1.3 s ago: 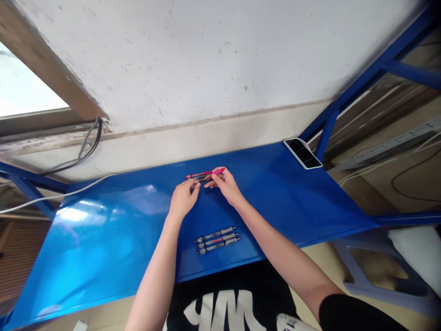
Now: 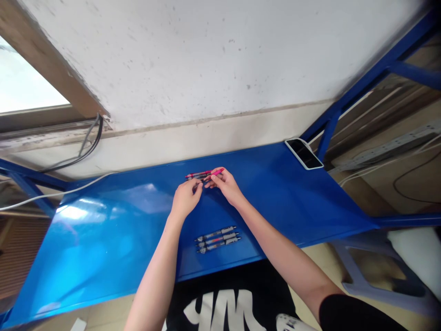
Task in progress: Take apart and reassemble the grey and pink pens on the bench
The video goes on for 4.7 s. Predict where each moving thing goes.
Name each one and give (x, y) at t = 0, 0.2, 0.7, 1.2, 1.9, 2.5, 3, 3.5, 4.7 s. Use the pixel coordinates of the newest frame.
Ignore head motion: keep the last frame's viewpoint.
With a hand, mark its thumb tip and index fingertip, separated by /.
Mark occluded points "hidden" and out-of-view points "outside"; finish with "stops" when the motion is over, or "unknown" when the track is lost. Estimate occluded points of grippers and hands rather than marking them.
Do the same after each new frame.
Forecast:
left hand: (200, 185)/(203, 187) (201, 185)/(203, 187) (202, 185)/(204, 187) (200, 183)/(202, 184) (198, 181)/(198, 182) (191, 176)/(191, 181) (194, 178)/(194, 179) (190, 177)/(191, 178) (192, 180)/(197, 176)

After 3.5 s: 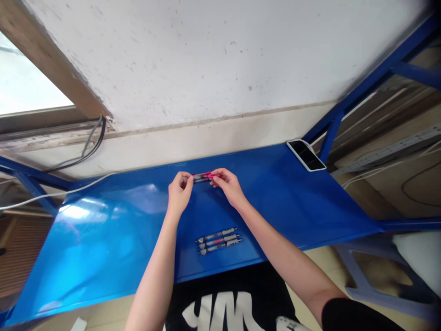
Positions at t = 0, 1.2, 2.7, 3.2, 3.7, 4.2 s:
left hand: (192, 178)/(192, 179) (193, 181)/(198, 177) (194, 182)/(200, 178) stops

